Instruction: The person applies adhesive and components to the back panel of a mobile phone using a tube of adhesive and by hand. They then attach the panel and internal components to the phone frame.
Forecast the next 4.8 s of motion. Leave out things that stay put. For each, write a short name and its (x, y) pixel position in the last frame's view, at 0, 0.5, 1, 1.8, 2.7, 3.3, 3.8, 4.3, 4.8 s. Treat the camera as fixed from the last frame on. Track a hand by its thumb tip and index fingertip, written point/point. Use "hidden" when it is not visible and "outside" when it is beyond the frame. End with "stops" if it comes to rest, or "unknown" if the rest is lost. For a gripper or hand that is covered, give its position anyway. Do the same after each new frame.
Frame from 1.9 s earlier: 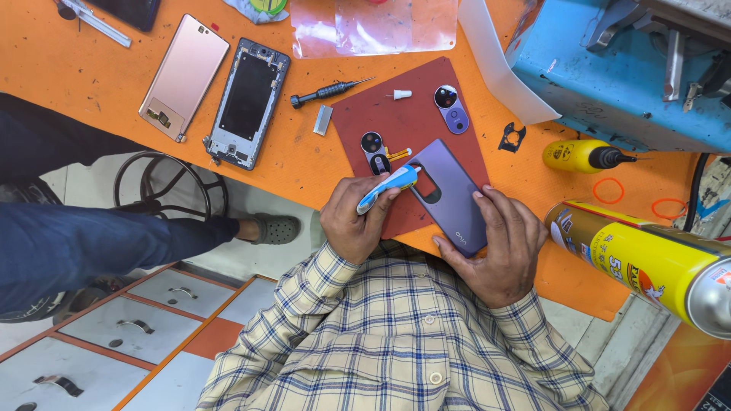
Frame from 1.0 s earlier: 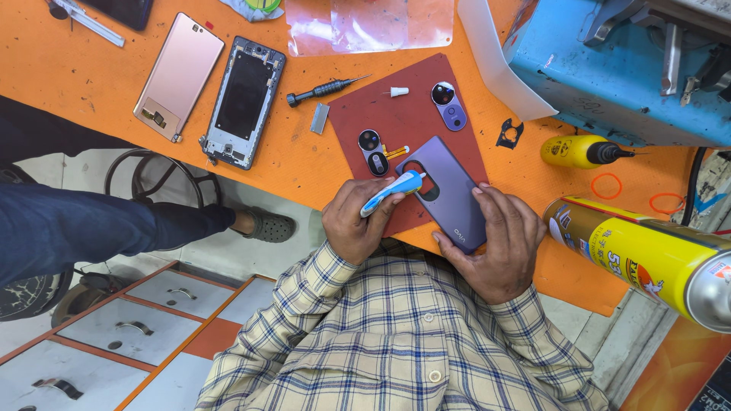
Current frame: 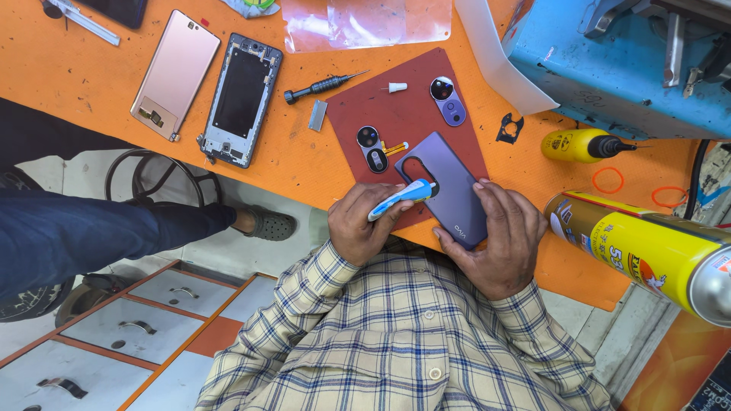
blue adhesive tube: (402, 196) (401, 203) (394, 208) (383, 205) (370, 197) (364, 190) (365, 185) (370, 183) (377, 183)
left hand: (408, 204)/(395, 192) (408, 210)/(395, 198) (401, 215)/(389, 203) (389, 212)/(377, 201) (375, 200)/(365, 190) (370, 192)/(361, 183) (371, 188)/(362, 180) (377, 186)/(366, 177) (383, 185)/(373, 174)

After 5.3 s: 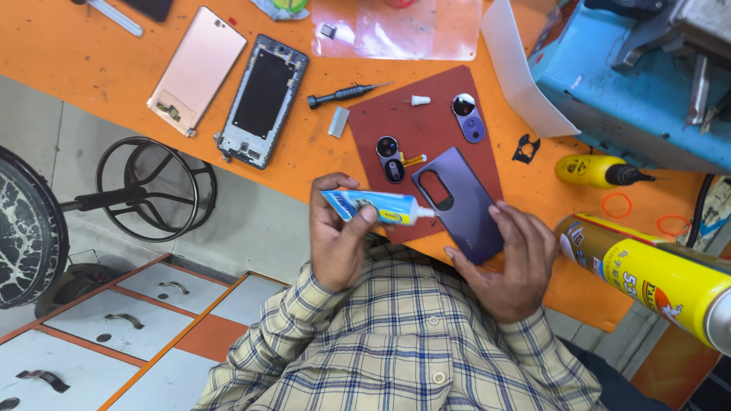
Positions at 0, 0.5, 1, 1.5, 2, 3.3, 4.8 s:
blue adhesive tube: (375, 208) (419, 224) (411, 94) (402, 43) stops
purple phone back panel with blue inner side: (463, 205) (463, 205) (463, 205) (463, 205) (460, 205) (469, 211) (462, 228)
camera lens module with orange flex cable: (391, 160) (391, 160) (391, 160) (391, 160) (388, 161) (386, 174) (429, 201)
left hand: (373, 209)/(354, 183) (380, 242)/(386, 199) (397, 127)/(396, 91) (396, 145)/(388, 96) (385, 194)/(376, 135) (389, 209)/(376, 145) (426, 242)/(423, 172)
right hand: (450, 248)/(495, 209) (446, 233)/(451, 206) (462, 190)/(484, 150) (464, 237)/(490, 206) (451, 241)/(502, 194) (474, 223)/(484, 205) (472, 242)/(481, 219)

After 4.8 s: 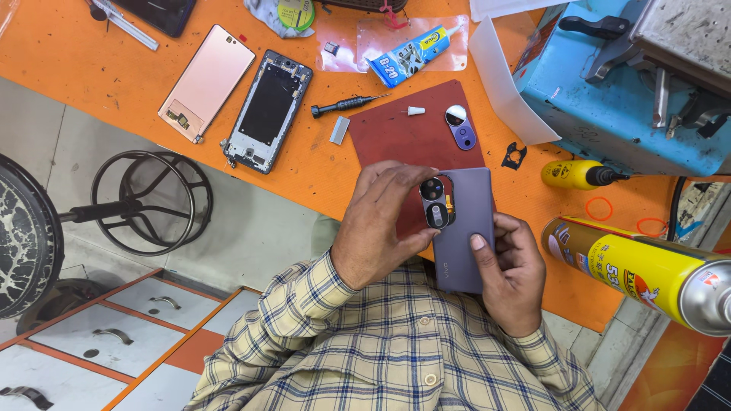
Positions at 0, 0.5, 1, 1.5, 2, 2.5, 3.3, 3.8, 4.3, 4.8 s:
purple phone back panel with blue inner side: (465, 231) (464, 251) (467, 253) (467, 255) (469, 258) (475, 258) (489, 271) (484, 280) (494, 276) (481, 264)
camera lens module with orange flex cable: (434, 202) (440, 215) (443, 221) (448, 222) (451, 222) (458, 219) (487, 250) (498, 261) (507, 259) (486, 238)
left hand: (434, 236)/(432, 169) (437, 251)/(438, 183) (440, 258)/(443, 190) (442, 256)/(447, 196) (443, 261)/(449, 218) (449, 247)/(456, 215) (472, 280)/(470, 235) (479, 282)/(476, 256) (482, 283)/(478, 253) (469, 257)/(461, 228)
right hand: (476, 239)/(484, 218) (472, 259)/(476, 224) (477, 262)/(474, 227) (475, 263)/(473, 229) (478, 268)/(474, 231) (483, 267)/(477, 236) (493, 268)/(497, 228) (497, 277)/(497, 259) (507, 274)/(513, 256) (501, 241)/(518, 224)

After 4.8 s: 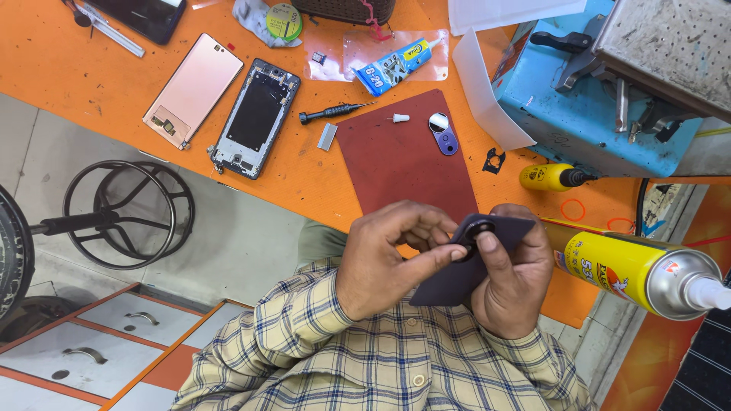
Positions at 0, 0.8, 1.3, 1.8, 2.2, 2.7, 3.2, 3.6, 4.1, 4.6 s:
purple phone back panel with blue inner side: (468, 263) (420, 205) (415, 197) (396, 185) stops
camera lens module with orange flex cable: (472, 237) (467, 222) (451, 199) (424, 195) stops
small black camera bracket: (493, 161) (493, 161) (493, 161) (493, 161) (493, 161) (493, 161) (493, 161) (493, 163) (449, 227) (438, 211)
left hand: (457, 257)/(448, 229) (440, 254)/(450, 237) (407, 236)/(405, 181) (380, 221)/(387, 167) (383, 226)/(390, 166) (397, 195)/(390, 161) (398, 198)/(389, 165) (397, 205)/(389, 172) (410, 226)/(410, 209) (425, 226)/(426, 213)
right hand: (486, 241)/(501, 223) (489, 244)/(469, 229) (471, 208)/(448, 205) (465, 218)/(445, 202) (480, 184)/(498, 158) (487, 173)/(513, 135) (488, 170)/(509, 138) (486, 173)/(509, 156) (471, 227)/(472, 220) (452, 215)/(453, 204)

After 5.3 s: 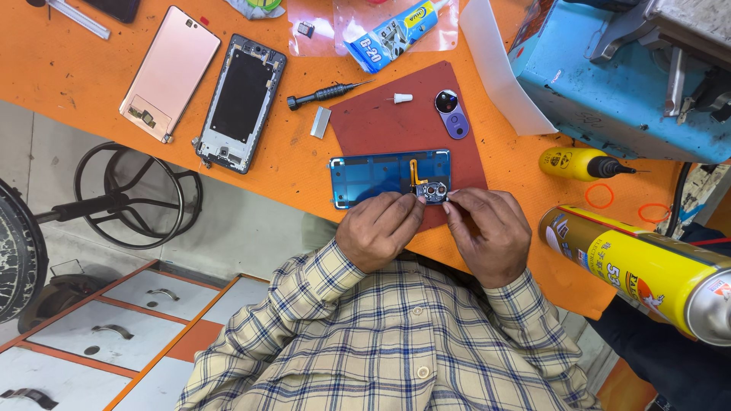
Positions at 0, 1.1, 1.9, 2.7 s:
right hand: (449, 204)/(456, 194) (452, 198)/(450, 180) stops

